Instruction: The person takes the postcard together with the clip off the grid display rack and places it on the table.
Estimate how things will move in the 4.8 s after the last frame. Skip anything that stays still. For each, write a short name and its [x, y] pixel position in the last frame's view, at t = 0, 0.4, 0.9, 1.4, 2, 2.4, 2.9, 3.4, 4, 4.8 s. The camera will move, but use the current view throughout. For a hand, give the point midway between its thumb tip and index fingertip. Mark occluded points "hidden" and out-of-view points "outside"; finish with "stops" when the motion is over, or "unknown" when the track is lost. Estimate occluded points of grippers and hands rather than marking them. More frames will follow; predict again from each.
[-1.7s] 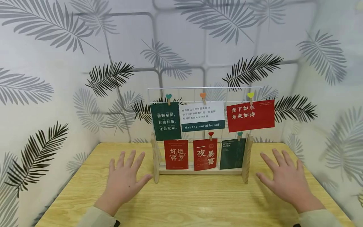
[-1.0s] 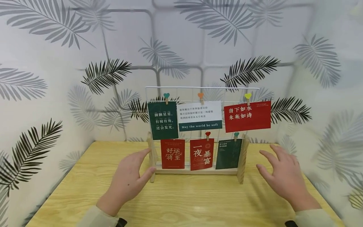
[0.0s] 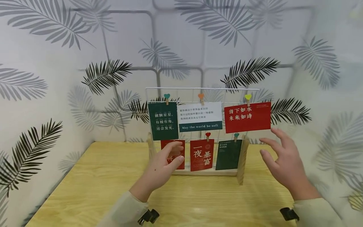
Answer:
left hand: [185, 147] [191, 144] [204, 139] [214, 134] [222, 130] [222, 128] [224, 123] [226, 121] stops
right hand: [256, 143] [254, 135] [255, 126] [255, 119] [254, 107] [249, 101] [244, 99] stops

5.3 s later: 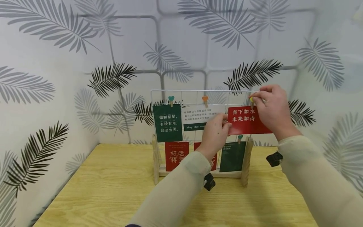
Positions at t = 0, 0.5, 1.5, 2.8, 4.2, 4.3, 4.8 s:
wide red postcard with white characters: [251, 120] [252, 120] [251, 121] [243, 131] [236, 154] [236, 157] [232, 167]
wooden clip with yellow heart: [252, 101] [252, 102] [253, 100] [259, 109] [259, 134] [260, 136] [262, 147]
left hand: [228, 120] [229, 120] [229, 120] [222, 129] [216, 153] [215, 155] [213, 163]
right hand: [248, 98] [248, 99] [249, 97] [256, 104] [256, 128] [257, 130] [259, 141]

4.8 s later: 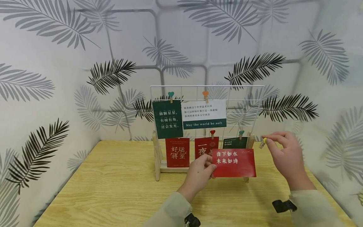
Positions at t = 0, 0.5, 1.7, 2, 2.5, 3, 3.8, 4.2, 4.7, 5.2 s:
wide red postcard with white characters: [233, 163] [231, 172] [227, 180] [228, 181] [229, 183] stops
wooden clip with yellow heart: [263, 143] [264, 155] [261, 176] [259, 180] [258, 183] [258, 184] [259, 187] stops
left hand: [214, 159] [212, 167] [210, 174] [211, 174] [211, 175] [209, 176] [209, 176] [209, 170] [209, 165] [207, 159]
right hand: [260, 136] [260, 148] [254, 167] [252, 171] [252, 174] [252, 175] [252, 172] [253, 168] [254, 166] [252, 157]

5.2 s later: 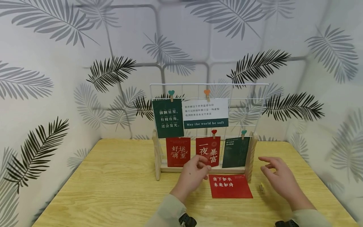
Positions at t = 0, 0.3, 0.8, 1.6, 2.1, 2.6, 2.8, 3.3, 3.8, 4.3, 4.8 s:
left hand: [208, 159] [205, 156] [200, 151] [192, 139] [189, 133] [186, 128] [185, 124] [185, 118] [185, 114] [186, 113] [187, 111]
right hand: [254, 157] [249, 150] [243, 142] [239, 129] [231, 118] [225, 111] [223, 106] [215, 98] [209, 95] [206, 94] [205, 94]

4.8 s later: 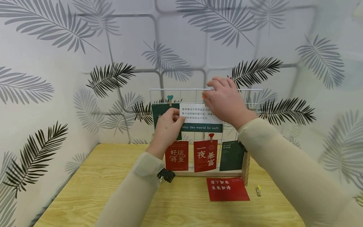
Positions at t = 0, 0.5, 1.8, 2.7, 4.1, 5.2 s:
white postcard with teal stripe: [201, 118] [201, 118] [201, 118] [201, 120] [199, 133] [195, 150]
wooden clip with orange heart: [204, 98] [204, 98] [206, 101] [209, 100] [218, 110] [224, 128]
left hand: [185, 115] [184, 115] [183, 115] [182, 117] [180, 128] [178, 144]
right hand: [202, 98] [203, 98] [204, 100] [208, 99] [215, 108] [222, 126]

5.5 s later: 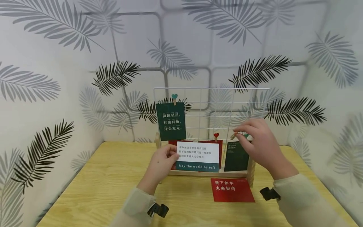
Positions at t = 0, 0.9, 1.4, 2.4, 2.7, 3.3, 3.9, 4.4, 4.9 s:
white postcard with teal stripe: [198, 157] [190, 175] [188, 178] [188, 182] [188, 183] [189, 185] stops
wooden clip with orange heart: [234, 136] [249, 151] [257, 163] [264, 174] [264, 179] [269, 183] [271, 190] stops
left hand: [180, 149] [174, 165] [173, 169] [174, 172] [174, 173] stops
right hand: [232, 132] [246, 146] [253, 155] [260, 166] [259, 170] [263, 173] [262, 179] [262, 179] [261, 176]

